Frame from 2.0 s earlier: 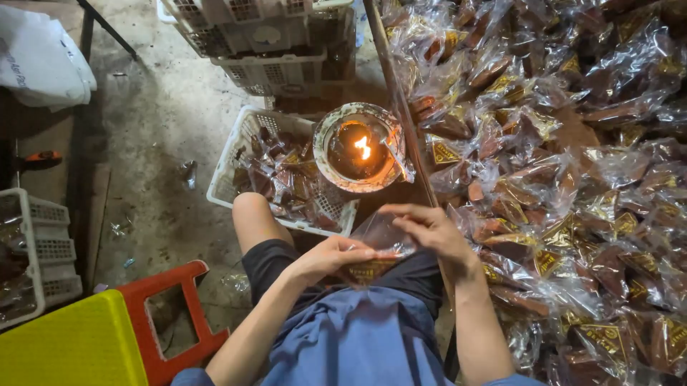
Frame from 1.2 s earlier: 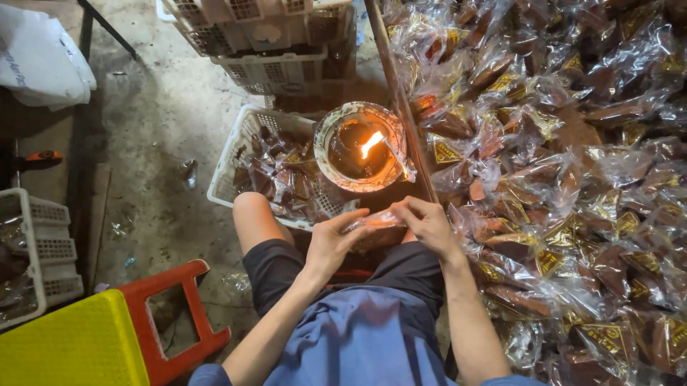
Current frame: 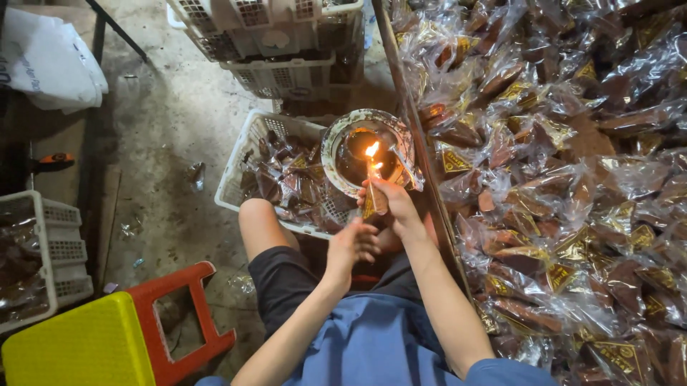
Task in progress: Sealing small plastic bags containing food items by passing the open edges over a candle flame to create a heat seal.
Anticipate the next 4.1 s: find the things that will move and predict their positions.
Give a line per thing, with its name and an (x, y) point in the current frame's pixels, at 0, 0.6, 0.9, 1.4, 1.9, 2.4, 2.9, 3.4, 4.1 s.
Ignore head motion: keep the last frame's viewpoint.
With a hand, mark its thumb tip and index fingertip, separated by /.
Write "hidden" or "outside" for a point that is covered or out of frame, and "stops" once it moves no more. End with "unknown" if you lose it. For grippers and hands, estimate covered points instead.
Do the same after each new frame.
clear bag with brown triangular snack: (375, 198) (350, 217) hidden hidden hidden hidden hidden hidden hidden
clear bag with brown triangular snack: (454, 160) (454, 160) (448, 158) (385, 216) (391, 282) (383, 263) (384, 242) (370, 234) (376, 207)
left hand: (356, 217)/(374, 231) (334, 214)/(354, 215) (315, 214)/(348, 217) (374, 219)/(374, 218) (384, 265)/(385, 267) (383, 260)/(386, 259) (374, 241)/(377, 228) (365, 231)/(376, 225) (366, 226)/(378, 229)
right hand: (374, 178)/(366, 182) (387, 197)/(390, 178) (440, 171)/(451, 148) (406, 220)/(391, 204) (389, 235)/(387, 247) (410, 227)/(421, 212) (401, 230)/(402, 232) (371, 220)/(367, 241) (375, 180)/(368, 190)

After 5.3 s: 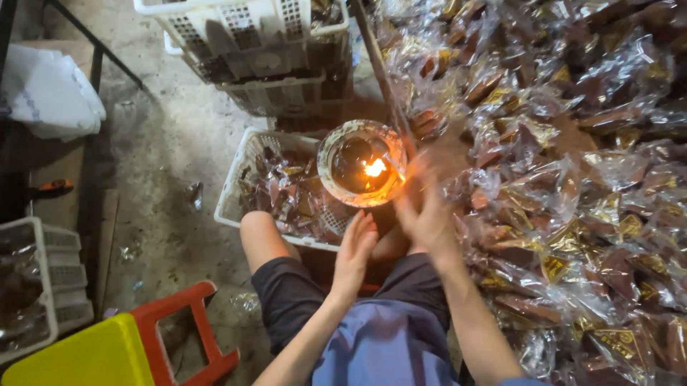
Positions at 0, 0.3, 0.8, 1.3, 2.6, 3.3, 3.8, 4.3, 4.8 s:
clear bag with brown triangular snack: (413, 184) (386, 235) (379, 252) (377, 256) (360, 252) (367, 207) (358, 229) hidden hidden
clear bag with brown triangular snack: (481, 197) (481, 197) (481, 197) (481, 197) (481, 197) (481, 197) (481, 197) (482, 198) (494, 194)
left hand: (372, 236)/(360, 211) (376, 236)/(386, 229) (372, 248)/(375, 249) (369, 250)/(362, 234) (361, 251)/(358, 242) (350, 221)/(375, 237) (346, 219)/(355, 214) (322, 228)/(346, 230) (362, 238)/(368, 231)
right hand: (400, 200)/(419, 174) (407, 230)/(411, 210) (383, 235)/(390, 230) (390, 234)/(393, 242) (385, 241)/(380, 242) (368, 181)/(363, 191) (358, 205)/(367, 209) (477, 214)/(482, 192) (502, 193)/(491, 203)

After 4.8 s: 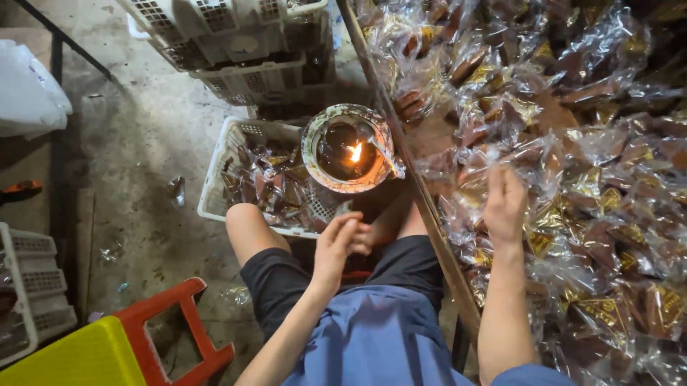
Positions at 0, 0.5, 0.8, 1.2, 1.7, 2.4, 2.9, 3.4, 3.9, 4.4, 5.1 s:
clear bag with brown triangular snack: (483, 172) (372, 217) (375, 236) (372, 246) (392, 271) (370, 251) (341, 219) (353, 191) (327, 207) hidden hidden
clear bag with brown triangular snack: (438, 168) (438, 168) (438, 168) (438, 168) (438, 168) (438, 168) (438, 168) (438, 168) (438, 168) (434, 169) (373, 218)
left hand: (353, 222)/(359, 215) (363, 212)/(371, 209) (385, 245)/(378, 220) (380, 255)/(374, 235) (324, 206)/(375, 235) (367, 258)/(368, 251) (337, 207)/(337, 208) (339, 208)/(359, 217) (320, 208)/(326, 209) (334, 220)/(340, 215) (371, 232)/(366, 217)
right hand: (491, 170)/(480, 181) (394, 225)/(397, 192) (374, 229)/(379, 227) (382, 218)/(375, 224) (392, 256)/(385, 259) (389, 249)/(377, 247) (372, 213)/(364, 201) (352, 165)/(349, 175) (362, 194)/(368, 190) (439, 161)/(436, 161) (382, 211)/(393, 210)

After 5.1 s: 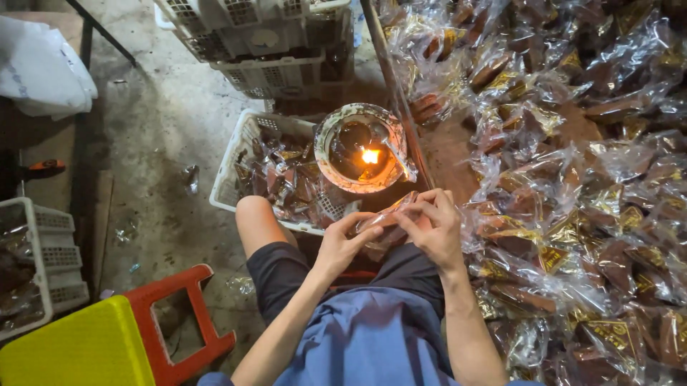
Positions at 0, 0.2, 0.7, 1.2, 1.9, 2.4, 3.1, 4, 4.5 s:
clear bag with brown triangular snack: (384, 220) (382, 224) (368, 225) (377, 235) (379, 253) (363, 228) (360, 194) hidden hidden
left hand: (381, 234)/(377, 218) (375, 224)/(375, 216) (373, 215)/(364, 204) (379, 242)/(379, 224) (376, 253)/(378, 260) (368, 230)/(361, 221) (337, 208)/(369, 224) (293, 206)/(316, 203) (330, 218)/(349, 222)
right hand: (393, 214)/(404, 213) (395, 207)/(408, 201) (375, 217)/(376, 219) (406, 203)/(388, 203) (398, 213)/(387, 205) (379, 219)/(375, 218) (363, 171)/(357, 176) (476, 167)/(487, 151) (484, 171)/(478, 170)

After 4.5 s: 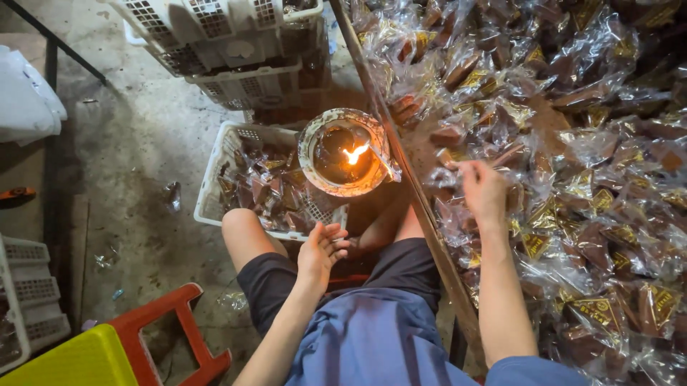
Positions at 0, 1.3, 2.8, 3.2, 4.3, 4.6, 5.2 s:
clear bag with brown triangular snack: (456, 166) (388, 237) (353, 236) (365, 227) (335, 219) hidden hidden
clear bag with brown triangular snack: (448, 136) (448, 136) (448, 136) (448, 136) (448, 136) (435, 138) (384, 226)
left hand: (317, 223)/(336, 226) (373, 248)/(383, 236) (350, 230)/(348, 224) (349, 226)/(357, 226) (326, 214)/(335, 215) (298, 213)/(322, 211) (388, 246)/(380, 242)
right hand: (464, 168)/(459, 168) (409, 214)/(426, 223) (377, 224)/(378, 217) (361, 211)/(351, 220) (362, 187)/(360, 178) (423, 151)/(433, 126) (396, 200)/(399, 191)

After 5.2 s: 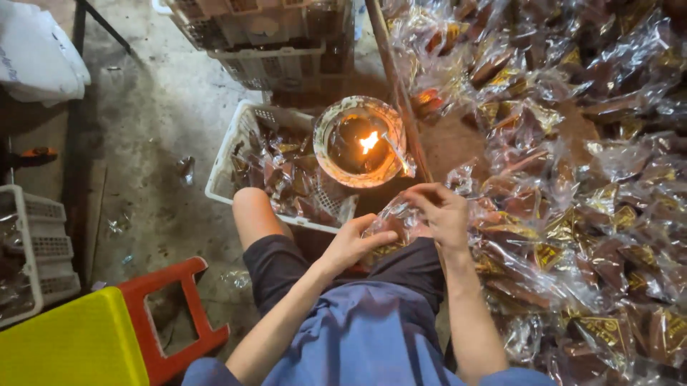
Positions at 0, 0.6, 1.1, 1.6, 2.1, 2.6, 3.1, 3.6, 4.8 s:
clear bag with brown triangular snack: (395, 222) (377, 225) (366, 206) (374, 196) (396, 262) (375, 251) (365, 217) (359, 182) hidden
clear bag with brown triangular snack: (460, 179) (460, 179) (460, 179) (460, 179) (460, 179) (460, 179) (460, 179) (460, 179) (411, 216)
left hand: (397, 243)/(388, 238) (382, 248)/(384, 214) (365, 212)/(358, 205) (377, 207)/(365, 188) (382, 268)/(385, 266) (373, 256)/(374, 252) (359, 215)/(356, 203) (339, 195)/(367, 216) (382, 227)/(371, 189)
right hand: (408, 197)/(412, 189) (386, 215)/(385, 205) (396, 214)/(382, 215) (425, 197)/(407, 202) (388, 227)/(379, 232) (406, 218)/(404, 187) (382, 205)/(384, 205) (362, 162)/(357, 170) (417, 213)/(413, 211)

